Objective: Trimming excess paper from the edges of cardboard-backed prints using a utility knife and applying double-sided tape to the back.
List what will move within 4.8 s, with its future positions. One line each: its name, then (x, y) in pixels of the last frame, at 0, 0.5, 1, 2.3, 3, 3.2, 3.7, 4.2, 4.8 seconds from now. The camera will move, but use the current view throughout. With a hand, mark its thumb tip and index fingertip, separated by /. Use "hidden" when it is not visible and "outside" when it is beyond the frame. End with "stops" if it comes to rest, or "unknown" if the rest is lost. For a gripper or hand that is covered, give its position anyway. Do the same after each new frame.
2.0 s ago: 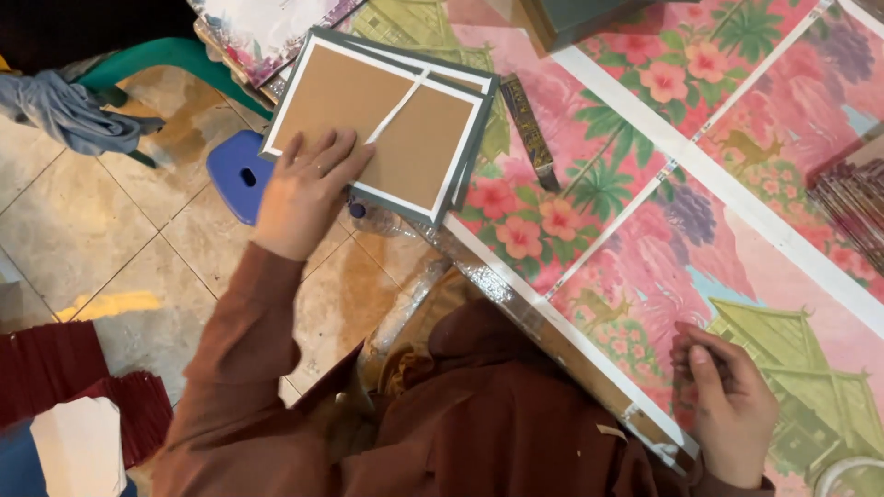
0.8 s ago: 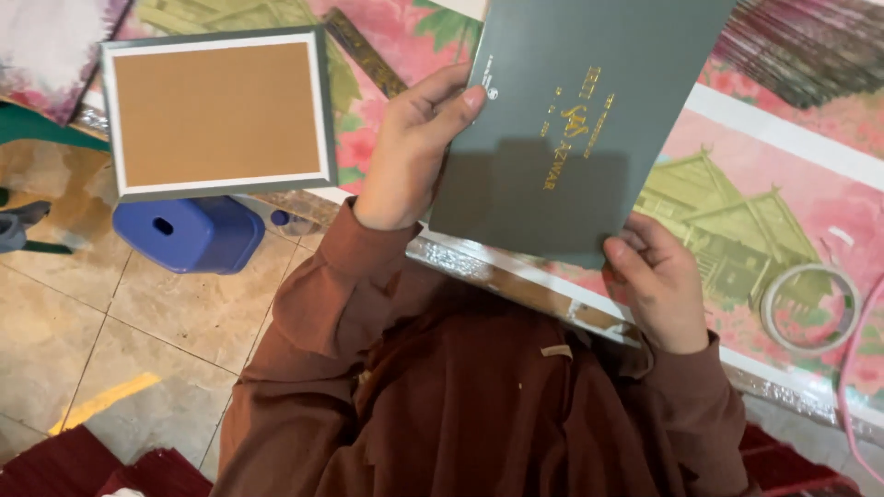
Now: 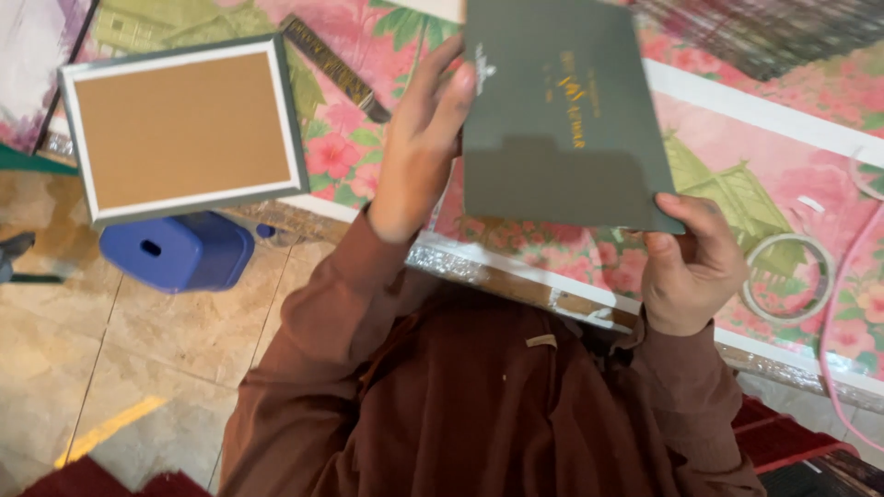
dark green card with brown cardboard back: (559, 110) (670, 143) (673, 119) (532, 187) (523, 201) (520, 209) (487, 216) (487, 216) (497, 212)
dark utility knife: (334, 69) (334, 69) (334, 69) (334, 69) (334, 69) (334, 69) (327, 79) (645, 127) (644, 252)
left hand: (464, 74)/(468, 29) (505, 60)/(578, 52) outside/(616, 11) (592, 111)/(616, 65) (572, 192)/(594, 128) (571, 203)/(584, 134) (325, 99)/(345, 74) (623, 156)/(601, 149) (527, 214)/(515, 124)
right hand: (657, 234)/(667, 204) (864, 118)/(831, 124) outside/(809, 76) (751, 244)/(744, 233) outside (801, 252)/(823, 221) (814, 264)/(814, 282) (626, 178)/(646, 119) (613, 276)/(650, 269)

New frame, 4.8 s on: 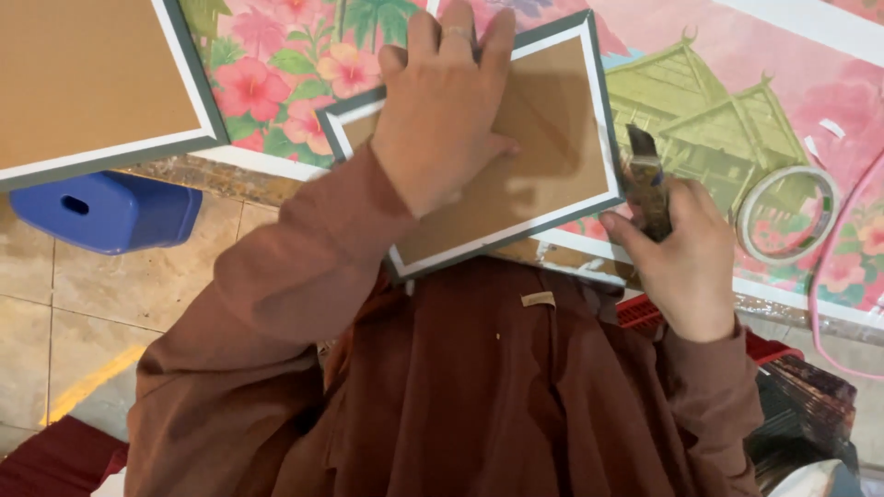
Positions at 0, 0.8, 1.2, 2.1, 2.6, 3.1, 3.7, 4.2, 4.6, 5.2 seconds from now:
dark green card with brown cardboard back: (477, 152) (469, 161) (463, 143) (455, 148) (455, 148) (455, 148) (466, 149) (478, 147) stops
dark utility knife: (646, 191) (748, 135) (591, 90) (582, 80) (600, 128) (619, 189) (623, 216) (654, 178) (613, 141) (614, 127)
left hand: (512, 150)/(498, 28) (510, 56)/(516, 1) (500, 39)/outside (516, 42)/outside (509, 57)/outside (505, 60)/outside (523, 74)/(549, 9) (511, 125)/(534, 58) (515, 119)/(544, 54) (515, 119)/(542, 52)
right hand: (609, 220)/(651, 210) (718, 147)/(704, 146) (591, 112)/(596, 48) (585, 114)/(586, 46) (611, 162)/(606, 104) (643, 213)/(629, 165) (636, 242)/(632, 199) (653, 190)/(659, 153) (608, 160)/(622, 101) (610, 148)/(615, 84)

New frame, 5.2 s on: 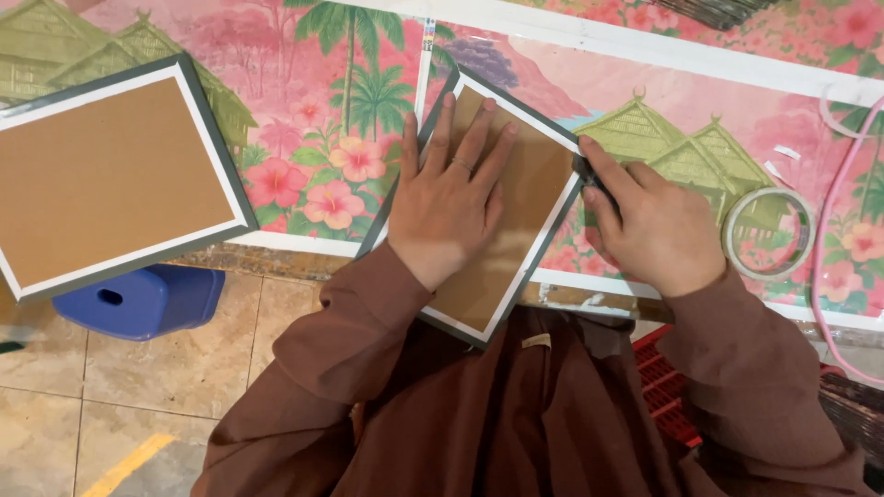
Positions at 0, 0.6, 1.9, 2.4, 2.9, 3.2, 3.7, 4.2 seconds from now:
dark utility knife: (591, 177) (581, 173) (571, 147) (531, 126) (519, 129) (510, 117) (489, 102) (502, 110)
left hand: (503, 182)/(517, 127) (504, 179)/(516, 124) (507, 187)/(516, 148) (502, 179)/(497, 163) (504, 187)/(489, 182) stops
right hand: (590, 195)/(584, 143) (578, 189)/(578, 136) (559, 160)/(558, 134) (517, 137)/(516, 113) (506, 140)/(504, 114) (497, 128)/(498, 103) (479, 124)/(476, 94) (494, 109)/(491, 91)

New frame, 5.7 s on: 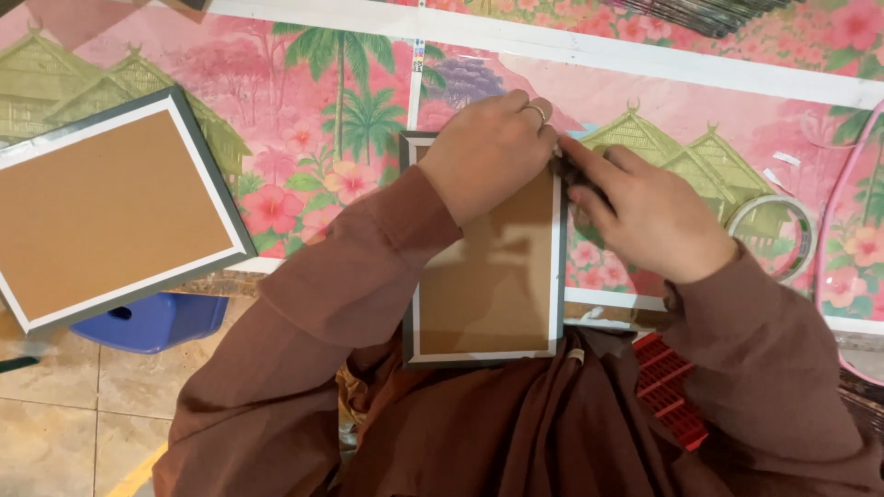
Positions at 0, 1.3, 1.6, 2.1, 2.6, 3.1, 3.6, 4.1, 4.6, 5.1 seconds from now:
dark green card with brown cardboard back: (486, 248) (482, 242) (487, 242) (499, 253) (479, 238) (473, 220) stops
dark utility knife: (580, 177) (650, 174) (654, 173) (660, 171) (666, 169) (653, 174) stops
roll of white double-sided tape: (771, 239) (771, 239) (771, 239) (771, 239) (771, 239) (782, 228) (835, 196) outside (774, 190) (726, 302)
left hand: (529, 139)/(531, 142) (464, 133)/(462, 126) (455, 144)/(447, 122) (427, 120)/(439, 110) (403, 122)/(399, 121) (419, 112)/(404, 70) (648, 222)/(666, 210) (709, 256)/(731, 247) (699, 266)/(726, 247) (557, 296)/(581, 289)
right hand: (576, 186)/(564, 134) (502, 133)/(503, 125) (513, 127)/(510, 117) (551, 138)/(540, 135) (691, 192)/(690, 194) (754, 264)/(768, 244) outside outside (842, 255)/(805, 220) (625, 294)/(610, 248)

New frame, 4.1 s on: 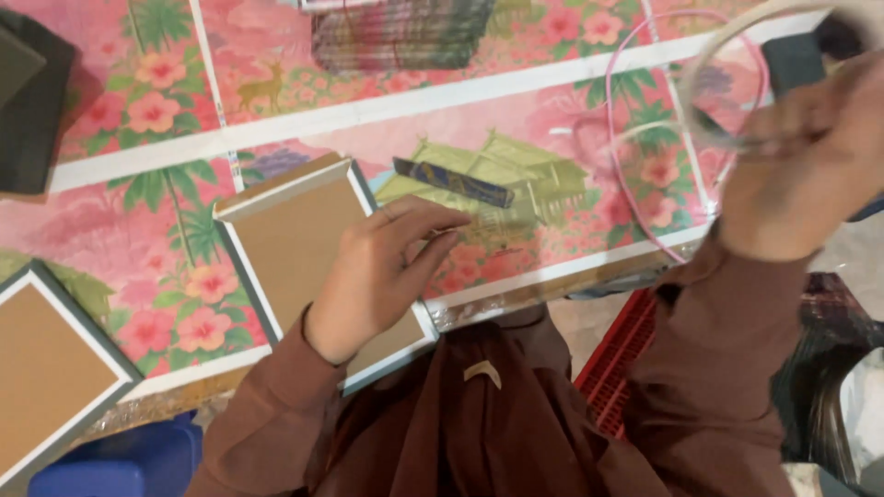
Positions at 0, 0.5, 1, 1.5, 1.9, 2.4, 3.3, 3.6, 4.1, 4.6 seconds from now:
roll of white double-sided tape: (776, 72) (508, 164) (515, 262) (409, 254) (378, 180) (350, 148) (424, 153) (426, 160) (423, 158) (489, 129)
left hand: (453, 230)/(465, 217) (464, 240)/(471, 218) (377, 306)/(394, 293) (305, 302)/(318, 295) (218, 261)/(203, 262) (229, 243)/(222, 231) (231, 249)/(225, 204) (238, 247)/(235, 207) (340, 194)/(344, 165) (336, 204)/(341, 166)
right hand: (852, 87)/(815, 105) (534, 193)/(508, 178) (429, 284)/(406, 252) (332, 313)/(305, 272) (289, 223)/(294, 216) (269, 186)/(287, 182) (348, 154)/(340, 143) (357, 157)/(348, 149) (354, 162)/(345, 155) (432, 117)/(437, 131)

